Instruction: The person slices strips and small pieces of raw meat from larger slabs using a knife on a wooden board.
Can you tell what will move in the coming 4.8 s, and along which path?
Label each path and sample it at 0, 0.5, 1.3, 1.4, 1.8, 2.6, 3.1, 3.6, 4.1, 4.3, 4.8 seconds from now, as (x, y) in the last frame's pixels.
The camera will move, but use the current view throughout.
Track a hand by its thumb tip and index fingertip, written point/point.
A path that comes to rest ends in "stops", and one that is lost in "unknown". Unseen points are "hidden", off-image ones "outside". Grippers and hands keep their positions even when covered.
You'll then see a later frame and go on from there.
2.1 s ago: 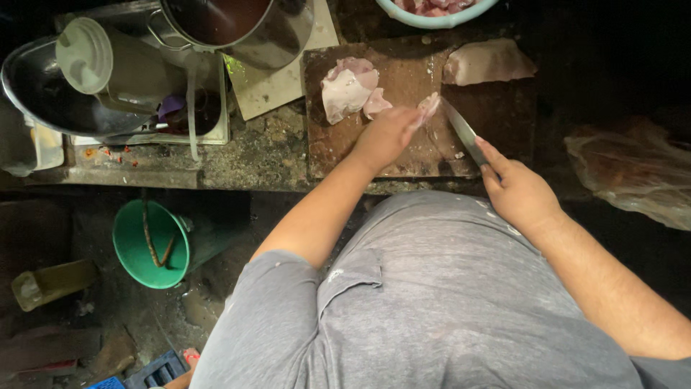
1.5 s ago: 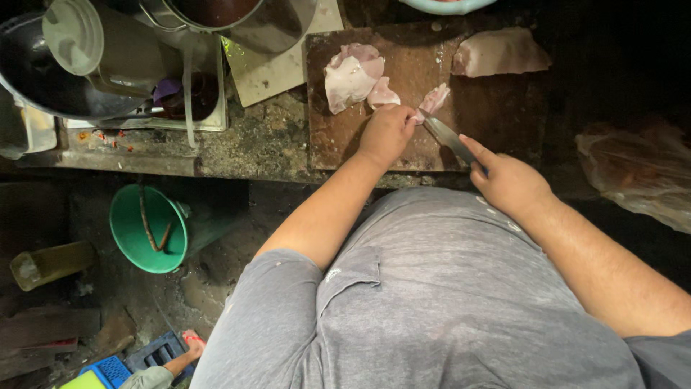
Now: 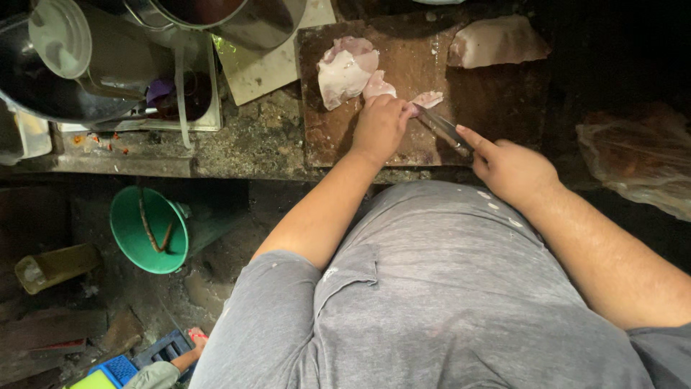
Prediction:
knife with blue handle: (449, 132) (440, 123) (463, 135) (461, 135) (436, 115) (476, 147) (479, 147) (476, 149) (476, 148) (476, 149) (485, 138)
narrow pink meat strip: (422, 103) (422, 104) (430, 105) (430, 104) (428, 103) (442, 112) hidden hidden hidden hidden hidden
small fatty meat chunk: (378, 86) (378, 86) (378, 86) (378, 86) (378, 86) (378, 86) (378, 86) (389, 94) (386, 108) (399, 114) (423, 106)
left hand: (410, 111)/(405, 108) (410, 115)/(406, 114) (426, 117)/(421, 109) (424, 117)/(420, 110) (422, 114)/(418, 111) (430, 116)/(443, 107) outside (383, 103)/(382, 76) (377, 124)/(376, 107) (393, 125)/(390, 113) (400, 112)/(409, 103)
right hand: (477, 162)/(460, 128) (456, 146)/(438, 112) (485, 167)/(472, 129) (484, 167)/(470, 130) (457, 137)/(438, 101) (496, 174)/(483, 137) (500, 176)/(486, 139) (495, 174)/(484, 139) (494, 176)/(485, 140) (491, 172)/(490, 138) (498, 166)/(500, 131)

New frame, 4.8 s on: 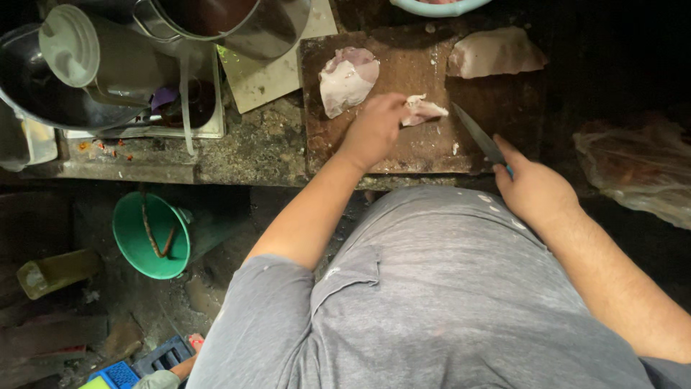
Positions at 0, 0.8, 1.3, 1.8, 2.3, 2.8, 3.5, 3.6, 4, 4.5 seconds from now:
knife with blue handle: (484, 143) (468, 122) (477, 127) (477, 131) (457, 134) (450, 128) (427, 118) (449, 124) (461, 126) (473, 131)
small fatty meat chunk: (422, 110) (422, 105) (423, 108) (424, 107) (425, 106) (425, 106) (422, 112) (424, 111) (426, 117) (421, 126)
left hand: (400, 116)/(409, 107) (415, 116)/(411, 93) (417, 124)/(411, 112) (413, 106)/(406, 94) (419, 115)/(419, 106) (419, 117)/(419, 110) (416, 119)/(417, 112) (416, 119)/(416, 113) (413, 126)/(417, 109) (402, 128)/(415, 117)
right hand: (496, 170)/(498, 136) (481, 151)/(475, 114) (488, 158)/(494, 120) (484, 154)/(487, 133) (474, 151)/(470, 139) (465, 141)/(463, 132) (448, 129)/(448, 122) (467, 140)/(465, 132) (484, 145)/(483, 141) (490, 150)/(491, 144)

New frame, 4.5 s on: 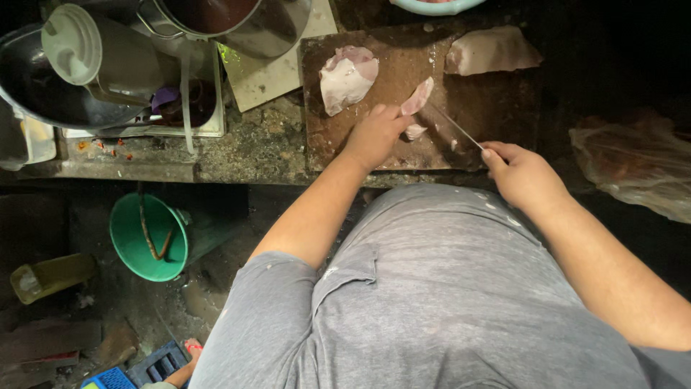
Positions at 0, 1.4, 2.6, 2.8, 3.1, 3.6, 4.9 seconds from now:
knife with blue handle: (466, 135) (457, 131) (447, 130) (449, 132) (450, 129) (438, 138) (490, 128)
small fatty meat chunk: (415, 131) (424, 105) (409, 117) (406, 117) (409, 120) (405, 119) (433, 113)
pale fatty meat strip: (418, 97) (435, 79) stops
small pink meat slice: hidden hidden (441, 119) (446, 124) (444, 101) (444, 101) hidden
left hand: (397, 133)/(409, 122) (415, 115)/(411, 104) (403, 118)/(402, 115) (398, 118)/(398, 107) (398, 127)/(392, 118) (400, 123)/(395, 123) (425, 127)/(433, 118)
right hand: (483, 154)/(484, 148) (471, 150)/(468, 141) (464, 145)/(463, 138) (471, 152)/(471, 144) (463, 147)/(461, 136) (454, 146)/(454, 142) (509, 158)/(504, 150)

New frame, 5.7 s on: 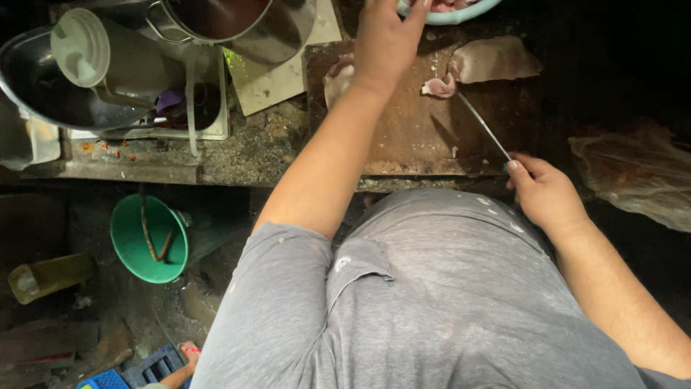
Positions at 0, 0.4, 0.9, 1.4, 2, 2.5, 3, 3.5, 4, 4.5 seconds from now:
knife with blue handle: (492, 136) (498, 132) (496, 136) (469, 148) (451, 151) (444, 147) (474, 151) (469, 140) (453, 144) (436, 131)
pale fatty meat strip: (439, 86) (448, 88) (438, 70) (420, 116) (423, 110) (422, 108) (422, 104) (425, 111) stops
left hand: (428, 11)/outside (442, 102)/(441, 86) (438, 67)/(437, 61) (408, 122)/(403, 120) (417, 131)/(411, 128) (412, 127)/(406, 126) (422, 121)/(415, 107) (413, 115)/(413, 105) (419, 123)/(414, 122) (419, 125)/(414, 124)
right hand: (508, 167)/(507, 159) (514, 165)/(512, 156) (505, 167)/(511, 160) (486, 176)/(481, 146) (469, 173)/(458, 146) (463, 168)/(451, 141) (492, 180)/(486, 148) (488, 171)/(481, 141) (475, 169)/(464, 139) (452, 148)/(442, 122)

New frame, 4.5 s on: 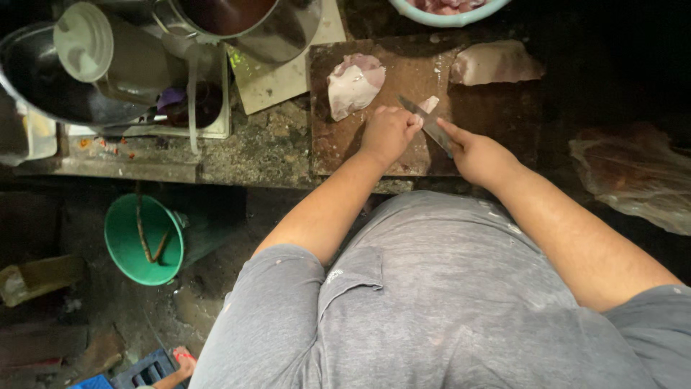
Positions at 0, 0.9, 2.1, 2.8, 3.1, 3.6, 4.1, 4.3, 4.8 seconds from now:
knife with blue handle: (435, 131) (459, 140) (477, 147) (460, 135) (444, 117) (475, 152) (483, 154) (483, 148) (482, 145)
pale fatty meat strip: (424, 109) (429, 105) (429, 105) (430, 101) (426, 104) (430, 107) (432, 99) (451, 99) (443, 102)
left hand: (418, 125)/(413, 123) (424, 112)/(417, 113) (430, 110)/(422, 111) (428, 112)/(423, 112) (428, 112)/(422, 111) (410, 111)/(412, 92) (430, 118)/(429, 90) (442, 104)/(452, 91) (439, 104)/(446, 101)
right hand: (451, 148)/(441, 121) (478, 166)/(471, 136) (492, 173)/(485, 140) (475, 154)/(468, 124) (462, 135)/(452, 107) (498, 177)/(485, 147) (506, 177)/(493, 149) (505, 173)/(495, 144) (506, 169)/(496, 142)

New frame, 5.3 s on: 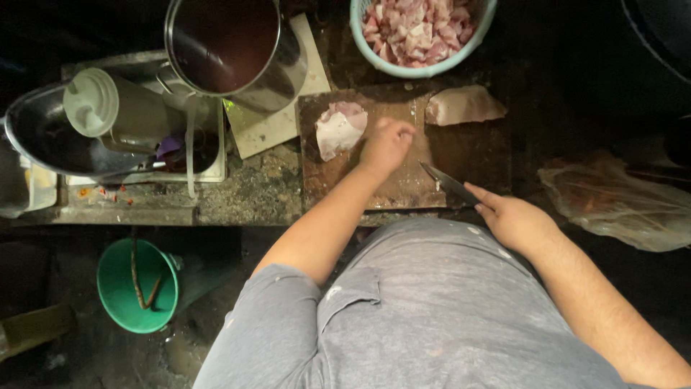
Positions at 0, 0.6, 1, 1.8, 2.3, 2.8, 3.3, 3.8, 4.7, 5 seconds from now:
knife with blue handle: (456, 189) (455, 188) (458, 184) (479, 198) (487, 191) (468, 183) (474, 189) (475, 196) (464, 197) (466, 203)
long meat slab with skin: (463, 106) (463, 106) (463, 106) (438, 117) (392, 149) (396, 158) (402, 161) (407, 155) (396, 166) (395, 173)
left hand: (412, 127)/(412, 124) (372, 74)/(362, 49) (426, 135)/(425, 103) (434, 129)/(438, 122) (393, 162)/(403, 135) (405, 157)/(377, 134) (422, 182)/(423, 140) (423, 181)/(422, 145) (417, 184)/(413, 150) (414, 187)/(411, 152)
right hand: (478, 207)/(466, 182) (478, 209)/(467, 184) (479, 208)/(467, 182) (497, 218)/(499, 194) (493, 209)/(497, 183) (475, 208)/(479, 182) (480, 210)/(486, 186) (478, 221)/(486, 199) (470, 218)/(474, 195) (474, 220)/(476, 196)

